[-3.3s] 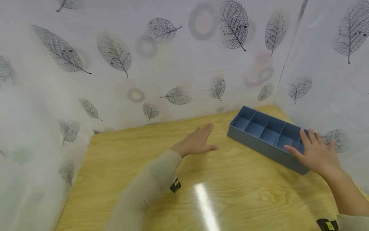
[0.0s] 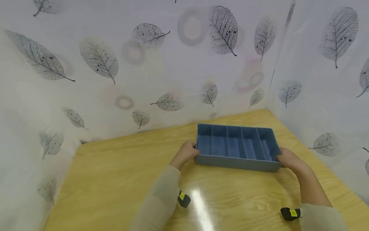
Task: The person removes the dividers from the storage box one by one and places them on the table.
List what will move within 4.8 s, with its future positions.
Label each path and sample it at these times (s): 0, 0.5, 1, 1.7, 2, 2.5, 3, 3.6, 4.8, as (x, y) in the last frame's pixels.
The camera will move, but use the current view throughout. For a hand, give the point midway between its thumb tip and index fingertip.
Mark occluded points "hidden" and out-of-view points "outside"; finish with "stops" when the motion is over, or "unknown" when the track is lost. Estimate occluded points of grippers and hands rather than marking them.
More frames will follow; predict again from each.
blue storage box: (237, 147) (229, 150) (223, 154) (214, 160) (210, 163) (205, 168) (202, 172) stops
blue plastic divider: (211, 140) (203, 145) (197, 152) (187, 160) (184, 164) (178, 170) (175, 175) stops
blue plastic divider: (227, 141) (220, 145) (214, 152) (204, 158) (201, 162) (195, 167) (192, 172) stops
left hand: (196, 154) (187, 160) (182, 169) (172, 179) (170, 183) (164, 194) (162, 194) (161, 175) (178, 178)
right hand: (278, 155) (270, 155) (264, 155) (254, 159) (251, 160) (245, 162) (244, 166) stops

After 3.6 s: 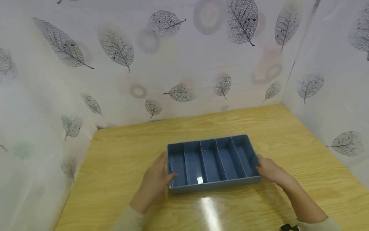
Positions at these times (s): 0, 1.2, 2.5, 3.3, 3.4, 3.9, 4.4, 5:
blue plastic divider: (186, 164) (185, 164) (185, 162) (183, 154) (183, 153) (178, 148) (164, 140) (150, 132)
left hand: (172, 164) (189, 168) (187, 164) (184, 154) (184, 154) (179, 148) (164, 137) (148, 132)

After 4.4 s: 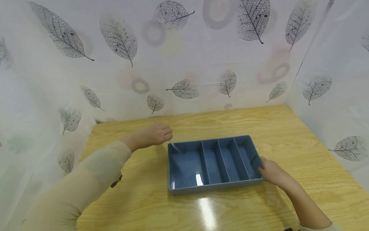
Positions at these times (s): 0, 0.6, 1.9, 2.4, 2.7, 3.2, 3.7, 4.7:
blue plastic divider: (167, 139) (152, 129) (137, 127) (140, 125) stops
left hand: (167, 136) (150, 129) (138, 133) (143, 132) (144, 133) (145, 132) (156, 131) (178, 142)

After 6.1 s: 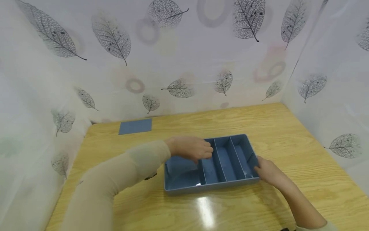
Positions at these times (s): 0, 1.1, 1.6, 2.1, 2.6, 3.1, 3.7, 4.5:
blue plastic divider: (202, 162) (202, 162) (202, 162) (202, 161) (202, 158) (201, 156) (200, 153) (188, 152)
left hand: (200, 161) (209, 164) (208, 164) (205, 163) (206, 160) (206, 156) (204, 152) (192, 151)

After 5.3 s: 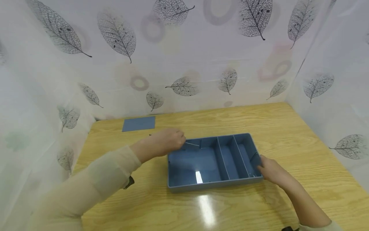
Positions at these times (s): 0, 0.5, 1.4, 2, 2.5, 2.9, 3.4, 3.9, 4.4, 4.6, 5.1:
blue plastic divider: (175, 141) (162, 139) (142, 141) (132, 138) (128, 138) (128, 137) (130, 140) (132, 139) (134, 138) stops
left hand: (178, 140) (167, 140) (143, 138) (136, 136) (131, 137) (130, 138) (131, 141) (133, 144) (136, 143) stops

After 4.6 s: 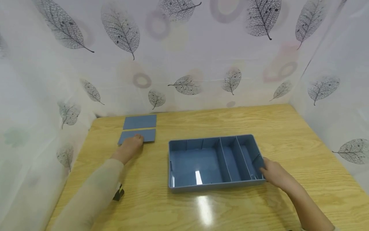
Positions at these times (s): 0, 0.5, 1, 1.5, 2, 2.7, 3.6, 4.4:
left hand: (138, 141) (139, 142) (140, 142) (141, 141) (145, 136) (151, 141) (160, 141) (168, 144)

